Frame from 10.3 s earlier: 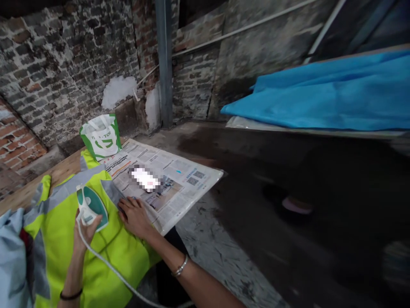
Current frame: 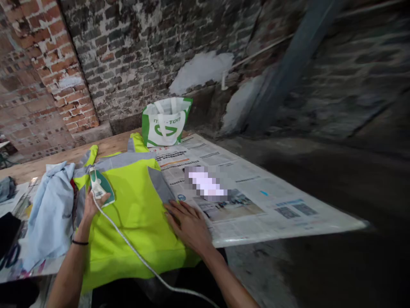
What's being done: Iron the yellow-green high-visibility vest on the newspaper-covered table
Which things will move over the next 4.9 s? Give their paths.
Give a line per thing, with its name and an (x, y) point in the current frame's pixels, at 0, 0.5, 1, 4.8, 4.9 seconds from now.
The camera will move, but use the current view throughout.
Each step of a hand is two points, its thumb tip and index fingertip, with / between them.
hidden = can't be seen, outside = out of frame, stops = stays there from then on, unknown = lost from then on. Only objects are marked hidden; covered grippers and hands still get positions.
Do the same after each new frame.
green and white corded iron: (101, 187) (100, 192) (99, 199) (108, 199) (108, 190)

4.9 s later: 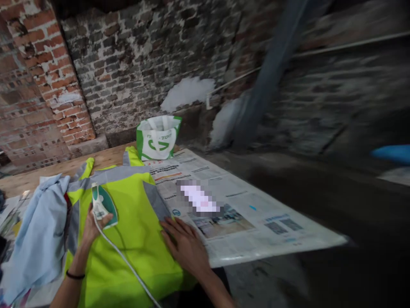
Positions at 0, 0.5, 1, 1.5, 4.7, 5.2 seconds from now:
green and white corded iron: (103, 205) (120, 204) (121, 192) (92, 215) (121, 216) (118, 195)
left hand: (109, 214)/(102, 207) (126, 215)/(117, 206) (128, 201)/(119, 196) (97, 225)/(89, 217) (126, 231)/(117, 213) (126, 205)/(117, 201)
right hand: (163, 232)/(157, 222) (159, 224)/(154, 216) (156, 228)/(154, 217) (159, 229)/(156, 220) (163, 227)/(158, 219) (162, 226)/(156, 218)

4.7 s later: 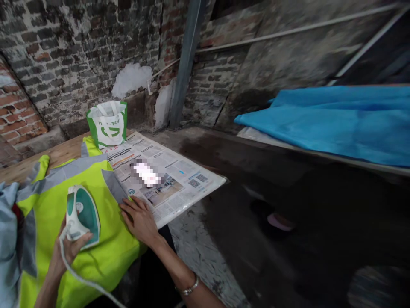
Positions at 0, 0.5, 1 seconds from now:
green and white corded iron: (82, 216) (76, 196) hidden
left hand: (89, 230)/(79, 214) (86, 204)/(77, 201) unknown

